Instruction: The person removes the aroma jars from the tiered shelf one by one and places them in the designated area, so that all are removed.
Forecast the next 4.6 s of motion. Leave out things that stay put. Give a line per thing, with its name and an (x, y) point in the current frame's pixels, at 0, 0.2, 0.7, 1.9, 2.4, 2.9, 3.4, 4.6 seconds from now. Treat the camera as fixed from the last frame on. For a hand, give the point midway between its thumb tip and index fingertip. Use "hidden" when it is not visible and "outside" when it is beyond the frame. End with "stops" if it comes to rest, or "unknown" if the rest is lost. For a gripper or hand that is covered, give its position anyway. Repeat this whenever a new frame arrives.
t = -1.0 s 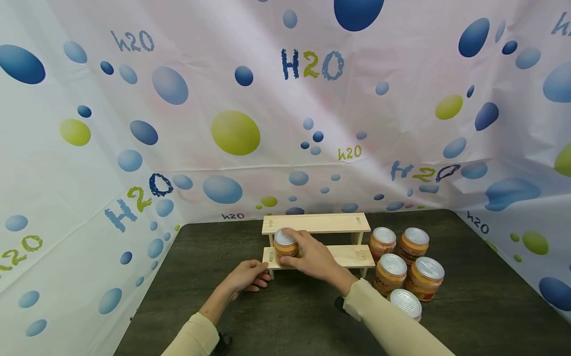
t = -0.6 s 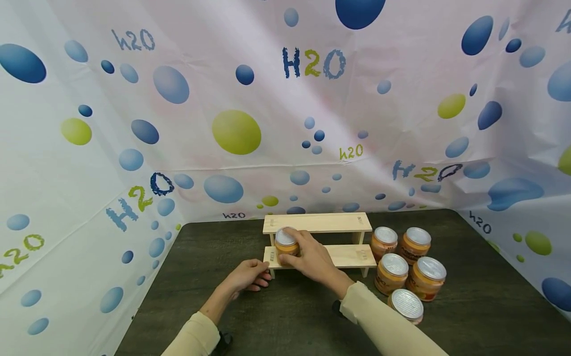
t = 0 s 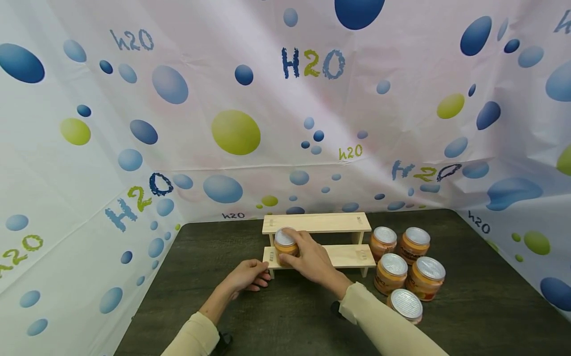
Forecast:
orange aroma jar with silver lid: (286, 244) (287, 244) (287, 243) (308, 247) (326, 248) (349, 249) (374, 253) (433, 265)
right hand: (280, 243) (280, 243) (281, 243) (301, 243) (319, 245) (343, 244) (369, 247) (431, 258)

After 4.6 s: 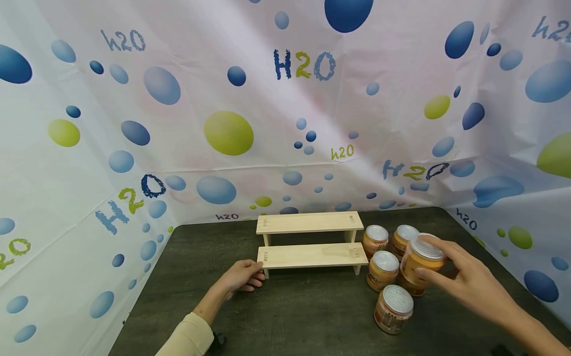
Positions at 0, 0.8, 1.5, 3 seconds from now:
orange aroma jar with silver lid: (422, 260) (438, 286) (431, 306) (429, 306)
right hand: (420, 254) (435, 280) (425, 301) (425, 304)

